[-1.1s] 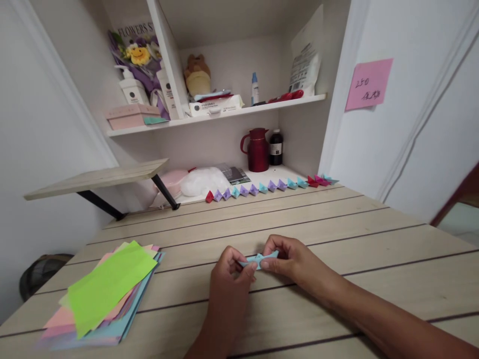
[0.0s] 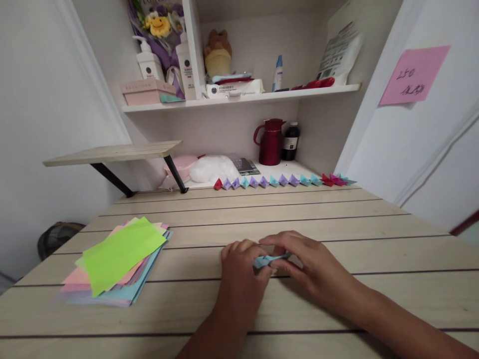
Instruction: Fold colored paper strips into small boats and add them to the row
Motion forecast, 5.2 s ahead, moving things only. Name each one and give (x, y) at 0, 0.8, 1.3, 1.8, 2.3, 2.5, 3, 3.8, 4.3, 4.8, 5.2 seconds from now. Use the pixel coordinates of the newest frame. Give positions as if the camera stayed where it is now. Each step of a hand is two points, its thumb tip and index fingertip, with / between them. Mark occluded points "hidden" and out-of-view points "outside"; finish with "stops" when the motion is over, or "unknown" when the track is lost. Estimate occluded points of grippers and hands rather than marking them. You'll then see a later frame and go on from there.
light blue paper boat: (267, 260) (270, 246) (267, 240) (271, 242) (264, 244) (265, 248) (265, 250) (264, 243) (265, 246) (266, 238) (261, 247)
left hand: (271, 269)/(274, 261) (270, 248)/(277, 270) (267, 245)/(270, 267) (270, 247)/(274, 270) (262, 246)/(265, 266) (262, 252)/(263, 270) (259, 247)/(261, 259) (276, 257)/(270, 251) (265, 243)/(270, 266) (258, 253)/(251, 235) (259, 260)/(259, 239)
right hand: (276, 261)/(259, 245) (279, 239)/(272, 224) (271, 250)/(268, 242) (282, 232)/(277, 254) (283, 230)/(275, 213) (274, 248)/(269, 236) (277, 248)/(278, 254) (274, 246)/(280, 253) (272, 245)/(279, 255) (283, 239)/(281, 247) (282, 247)/(276, 252)

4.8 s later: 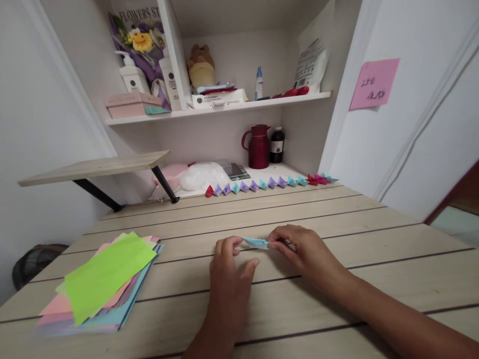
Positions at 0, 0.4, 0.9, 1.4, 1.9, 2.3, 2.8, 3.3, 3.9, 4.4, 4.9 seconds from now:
light blue paper boat: (257, 243) (253, 253) (260, 257) (259, 255) (256, 257) (258, 256) (263, 259) (266, 261) (268, 268) (271, 269) (263, 255)
left hand: (250, 259)/(243, 242) (252, 267)/(251, 245) (256, 260)/(261, 265) (251, 260)/(260, 264) (248, 267)/(252, 265) (247, 273)/(252, 251) (251, 271)/(259, 275) (256, 273)/(262, 279) (262, 275)/(266, 283) (263, 275)/(269, 279) (261, 285)/(263, 264)
right hand: (273, 243)/(272, 251) (273, 251)/(267, 257) (264, 262)/(264, 260) (271, 252)/(269, 258) (275, 262)/(268, 255) (273, 256)/(271, 258) (278, 254)/(273, 260) (276, 265)/(269, 258) (275, 264)/(267, 267) (271, 264)/(266, 267) (276, 239)/(271, 234)

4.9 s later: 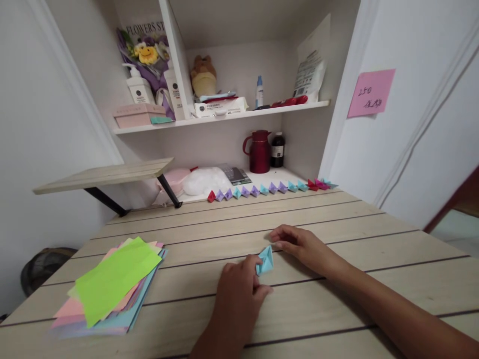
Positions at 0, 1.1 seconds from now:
light blue paper boat: (264, 261) (251, 257)
left hand: (263, 290)/(264, 270) (251, 272)/(252, 276)

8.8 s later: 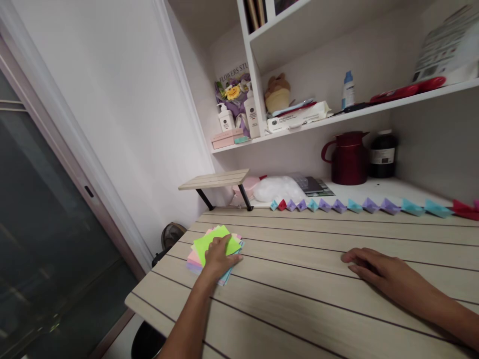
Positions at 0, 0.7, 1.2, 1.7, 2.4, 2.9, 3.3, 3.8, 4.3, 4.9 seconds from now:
bright green paper sheet: (216, 242) (215, 240) (264, 244) (360, 301) (345, 282) (333, 270) (343, 275) (346, 278) (344, 270) (338, 282)
left hand: (240, 255)/(231, 238) (224, 243)/(223, 246) (261, 238)/(261, 238) (322, 263)/(328, 264) (315, 257)/(314, 248) (315, 257)/(311, 247) (321, 258)/(313, 247) (344, 276)/(341, 271) (295, 253)/(304, 241) (322, 284)/(346, 289)
right hand: (351, 265)/(345, 263) (352, 265)/(346, 262) (351, 265)/(339, 242) (369, 284)/(337, 241) (360, 262)/(358, 263) (361, 255)/(355, 245) (339, 278)/(326, 266) (345, 272)/(332, 260) (360, 273)/(352, 279) (359, 297)/(354, 301)

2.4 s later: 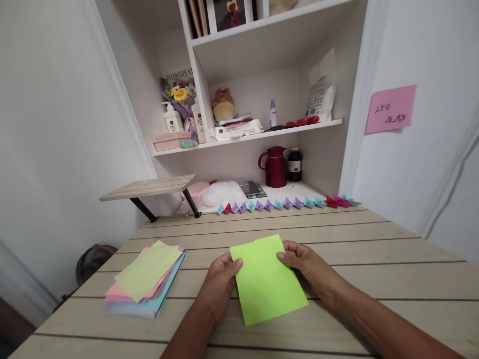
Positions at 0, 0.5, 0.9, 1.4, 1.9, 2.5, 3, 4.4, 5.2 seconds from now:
bright green paper sheet: (266, 278) (259, 270) (265, 272) (267, 275) (267, 267) (265, 278) (263, 278) (261, 276) (259, 268)
left hand: (245, 261)/(247, 251) (245, 260)/(245, 250) (250, 260)/(247, 250) (266, 273)/(266, 268) (231, 259)/(239, 246) (254, 283)/(270, 283) (254, 286)/(263, 263) (255, 295)/(259, 282) (253, 283)/(260, 281)
right hand: (277, 256)/(277, 258) (278, 250)/(276, 241) (262, 275)/(255, 266) (266, 269)/(259, 259) (278, 266)/(273, 273) (278, 287)/(275, 292) (274, 283)/(273, 278) (274, 288)/(262, 271) (264, 285)/(263, 279)

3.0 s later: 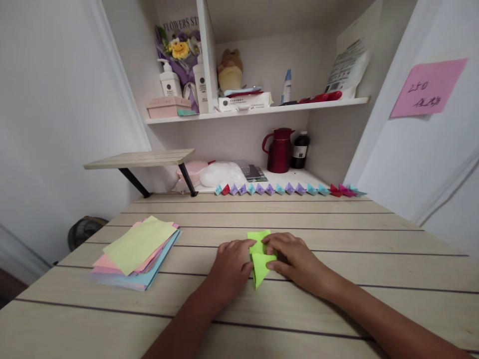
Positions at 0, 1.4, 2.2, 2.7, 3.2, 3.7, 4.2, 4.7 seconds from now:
bright green paper sheet: (260, 258) (258, 256) (256, 248) (272, 271) (268, 268) (283, 274) (275, 264) (278, 279)
left hand: (249, 265)/(260, 244) (250, 274)/(255, 262) (249, 262)/(256, 261) (237, 234)/(242, 236) (255, 256)/(264, 244) (256, 268)/(272, 262) (280, 305)/(282, 262) (286, 316)/(292, 267)
right hand: (270, 263)/(269, 259) (271, 269)/(258, 252) (261, 265)/(259, 259) (268, 244)/(277, 259) (269, 245)/(277, 259) (286, 242)/(277, 243) (281, 248)/(278, 251) (282, 253)/(284, 257)

